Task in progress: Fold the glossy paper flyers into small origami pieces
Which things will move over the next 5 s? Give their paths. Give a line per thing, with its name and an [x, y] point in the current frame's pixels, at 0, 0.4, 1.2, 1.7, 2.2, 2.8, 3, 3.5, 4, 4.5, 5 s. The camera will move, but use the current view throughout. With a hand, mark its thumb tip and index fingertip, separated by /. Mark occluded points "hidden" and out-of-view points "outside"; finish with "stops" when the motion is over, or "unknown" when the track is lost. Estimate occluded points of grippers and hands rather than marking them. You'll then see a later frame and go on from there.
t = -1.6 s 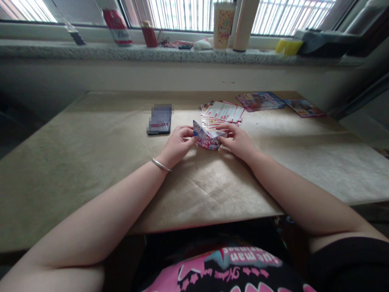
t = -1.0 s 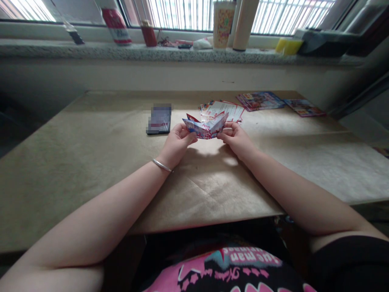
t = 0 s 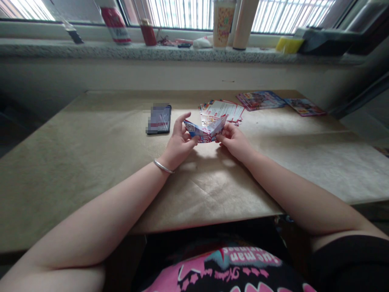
left hand: [202, 139]/[191, 115] [199, 140]/[190, 116] [199, 154]/[201, 143] [205, 160]/[211, 145] [200, 149]/[203, 147] [193, 137]/[197, 123] [185, 138]/[194, 125] [197, 144]/[204, 133] [202, 148]/[201, 133] [203, 149]/[203, 133] [205, 150]/[206, 137]
right hand: [215, 137]/[217, 132] [218, 138]/[220, 115] [216, 148]/[214, 153] [214, 147]/[214, 151] [217, 145]/[214, 150] [218, 142]/[217, 145] [218, 144]/[217, 141] [215, 141]/[219, 129] [217, 137]/[224, 123] [217, 133]/[219, 129] [217, 133]/[216, 127]

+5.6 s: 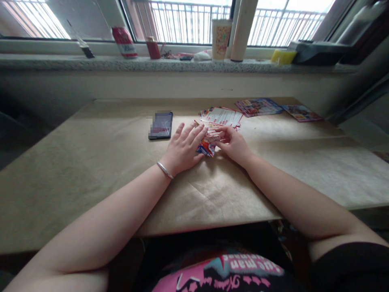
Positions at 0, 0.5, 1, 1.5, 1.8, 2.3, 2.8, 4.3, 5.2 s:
colorful folded paper flyer: [208, 142] [205, 146] [205, 145] [203, 141] [202, 140] [205, 137] [206, 133] [209, 131] [209, 132]
left hand: [205, 154]/[208, 130] [203, 157]/[212, 136] [205, 153]/[205, 137] [205, 148]/[202, 138] [206, 147]/[201, 130] [206, 145]/[204, 142] [205, 143]/[206, 142] [199, 136]/[194, 139] [195, 137]/[195, 138]
right hand: [212, 142]/[216, 134] [209, 146]/[212, 138] [211, 147]/[210, 145] [206, 149]/[206, 140] [211, 146]/[206, 139] [210, 143]/[206, 135] [211, 142]/[212, 137] [215, 133]/[214, 138] [221, 131]/[219, 135]

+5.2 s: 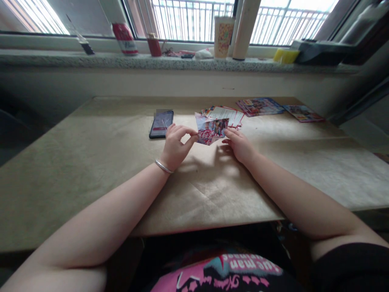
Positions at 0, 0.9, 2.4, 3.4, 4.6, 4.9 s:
colorful folded paper flyer: [210, 131] [207, 130] [208, 141] [208, 142] stops
left hand: [196, 136]/[196, 137] [193, 132]/[191, 133] [208, 144]/[207, 137] [209, 145]/[208, 141] [207, 142]/[204, 144] [207, 143]/[205, 145]
right hand: [223, 130]/[221, 134] [219, 135]/[221, 137] [208, 145]/[205, 138] [209, 142]/[205, 140] [209, 143]/[209, 142] [210, 144]/[209, 144]

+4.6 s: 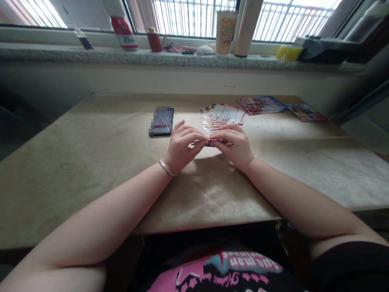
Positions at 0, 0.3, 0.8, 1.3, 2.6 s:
colorful folded paper flyer: [209, 143] [209, 143] [209, 143] [209, 141] [211, 128]
left hand: [208, 141]/[206, 142] [209, 141]/[206, 143] [209, 141]/[205, 145] [203, 139]/[201, 142] [206, 141]/[206, 130]
right hand: [211, 142]/[210, 141] [211, 143]/[210, 142] [214, 141]/[214, 144] [215, 139]/[215, 141] [217, 133]/[217, 136]

